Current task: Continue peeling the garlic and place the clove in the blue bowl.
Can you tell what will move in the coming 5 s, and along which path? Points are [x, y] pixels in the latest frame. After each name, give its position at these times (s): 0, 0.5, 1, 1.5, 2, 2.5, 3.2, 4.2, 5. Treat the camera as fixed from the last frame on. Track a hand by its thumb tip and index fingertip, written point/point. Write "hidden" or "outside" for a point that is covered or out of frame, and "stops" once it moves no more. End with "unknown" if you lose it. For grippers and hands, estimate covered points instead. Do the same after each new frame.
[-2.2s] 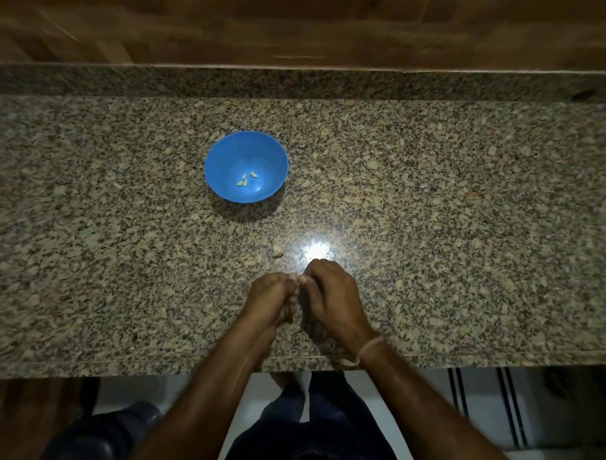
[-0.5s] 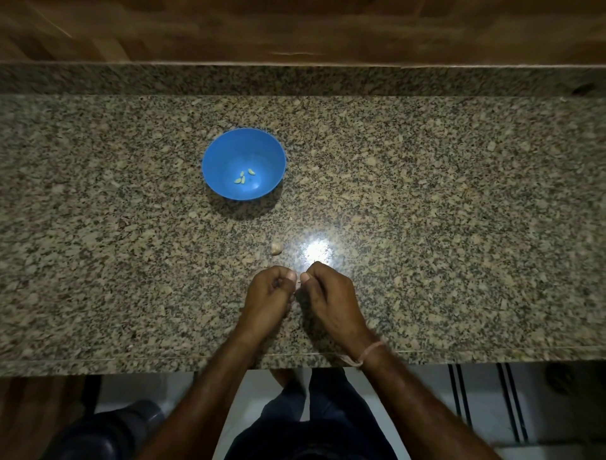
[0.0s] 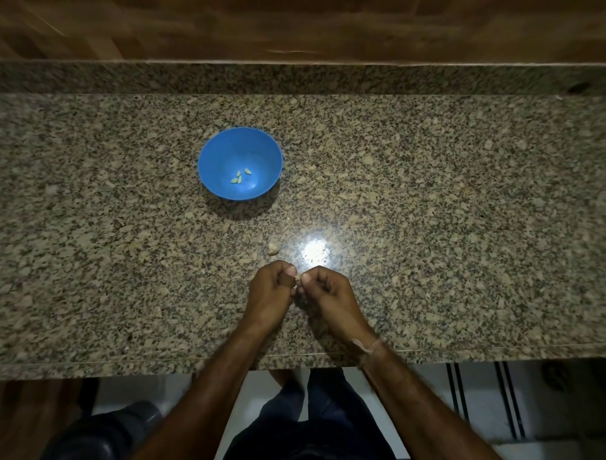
left hand: [290, 267]/[296, 281] [291, 273]/[297, 272] [293, 271]/[299, 276] [292, 277]/[301, 284] [295, 276]/[297, 287] [291, 267]/[296, 268] [292, 267]/[297, 272] [294, 265]/[293, 281] [292, 271]/[295, 292]
right hand: [303, 276]/[299, 290] [301, 275]/[301, 278] [301, 276]/[301, 276] [306, 274]/[299, 276] [308, 267]/[305, 265] [302, 270]/[301, 269] [304, 276]/[301, 284] stops

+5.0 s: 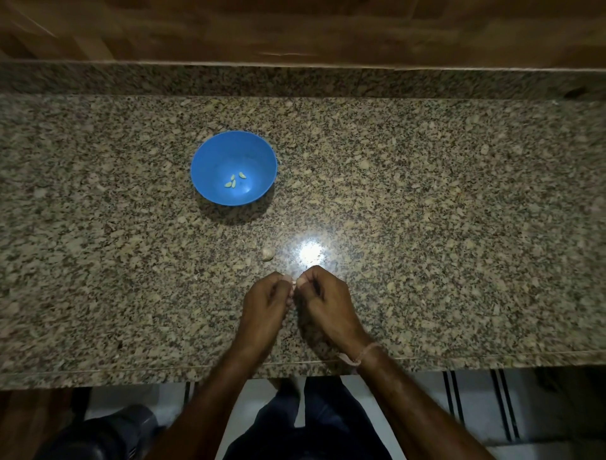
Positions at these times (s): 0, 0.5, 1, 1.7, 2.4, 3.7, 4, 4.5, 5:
left hand: [286, 278]/[289, 299] [288, 277]/[296, 292] [291, 271]/[296, 280] [285, 273]/[295, 285] [286, 272]/[293, 273] [294, 272]/[303, 279] [294, 275]/[300, 275] [295, 270]/[302, 275] [295, 276]/[304, 277]
right hand: [302, 281]/[299, 290] [301, 278]/[300, 289] [303, 280]/[301, 292] [300, 276]/[296, 280] [301, 268]/[299, 283] [303, 273]/[298, 265] [303, 275]/[298, 266] [303, 275]/[299, 268] [305, 274]/[303, 271]

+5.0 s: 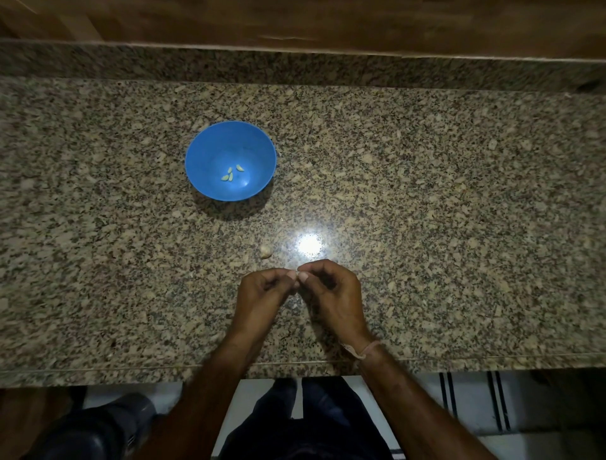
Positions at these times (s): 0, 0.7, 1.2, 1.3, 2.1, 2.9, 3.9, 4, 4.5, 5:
left hand: [294, 275]/[303, 277] [291, 269]/[296, 277] [294, 269]/[296, 271] [298, 272]/[299, 272] [297, 278]/[301, 276] [294, 266]/[296, 268] [291, 266]/[292, 269] [294, 265]/[293, 270] [283, 272]/[288, 269] [287, 269]/[292, 264]
right hand: [304, 273]/[302, 271] [302, 275]/[299, 270] [303, 273]/[302, 272] [304, 274]/[302, 271] [304, 274]/[299, 268] [301, 268]/[299, 265] [298, 268]/[292, 263] [298, 266]/[293, 263] [304, 264]/[298, 268] [297, 265]/[293, 279]

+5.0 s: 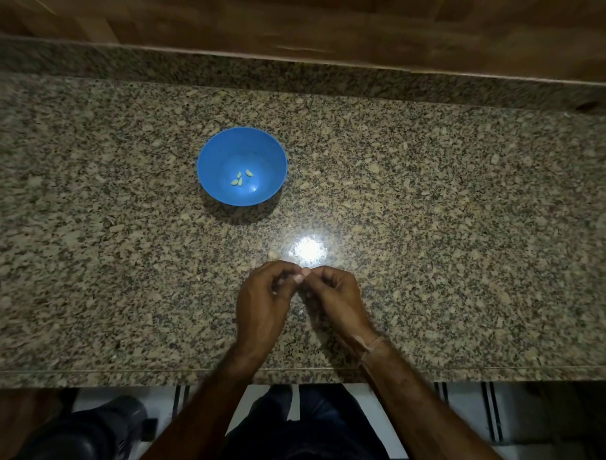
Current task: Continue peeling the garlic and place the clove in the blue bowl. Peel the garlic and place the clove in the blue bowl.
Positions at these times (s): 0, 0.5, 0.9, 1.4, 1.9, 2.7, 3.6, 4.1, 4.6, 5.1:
bits of garlic peel: hidden hidden hidden hidden [286, 311] [216, 351] outside outside hidden hidden
left hand: [296, 275]/[301, 270] [234, 284]/[226, 270] [295, 300]/[283, 271] [282, 290]/[293, 288] [252, 302]/[263, 306] [193, 365]/[199, 368] outside outside outside outside
right hand: [306, 271]/[301, 285] [319, 322]/[319, 293] [322, 297]/[317, 274] [328, 292]/[322, 269] [287, 308]/[278, 293] [214, 358]/[211, 371] outside outside outside outside

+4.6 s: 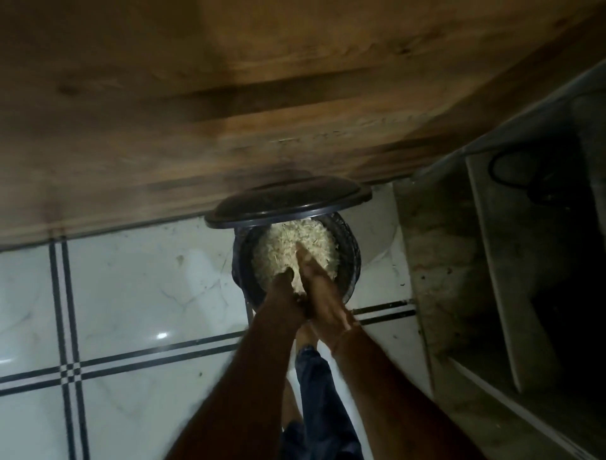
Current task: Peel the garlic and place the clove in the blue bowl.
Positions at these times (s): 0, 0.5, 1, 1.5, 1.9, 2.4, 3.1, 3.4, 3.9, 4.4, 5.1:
left hand: [294, 269]/[305, 274] [305, 295]/[296, 290] unknown
right hand: [301, 270]/[298, 268] [334, 308]/[332, 281] unknown

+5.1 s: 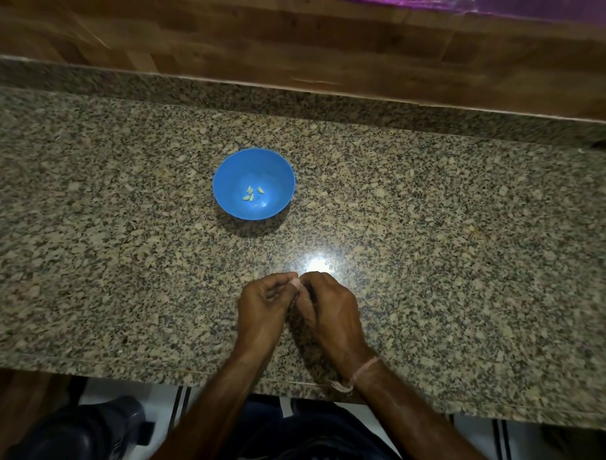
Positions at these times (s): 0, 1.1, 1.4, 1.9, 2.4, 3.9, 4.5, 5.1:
partial garlic bulb: [296, 284] [268, 271] stops
small garlic clove: hidden [300, 299] [294, 302] [284, 308] [290, 306] [299, 292] [305, 294] [317, 284]
left hand: [295, 281]/[296, 274] [274, 282]/[266, 258] [276, 313]/[260, 291] [280, 306]/[282, 299] [282, 298]/[281, 314] [292, 294]/[295, 296] [299, 296]/[303, 297] [299, 305]/[303, 305]
right hand: [299, 284]/[302, 286] [303, 298]/[303, 309] [300, 309]/[305, 316] [291, 302]/[294, 311] [294, 300]/[295, 320] [305, 287]/[302, 293] [314, 290]/[308, 293] [319, 282]/[310, 289]

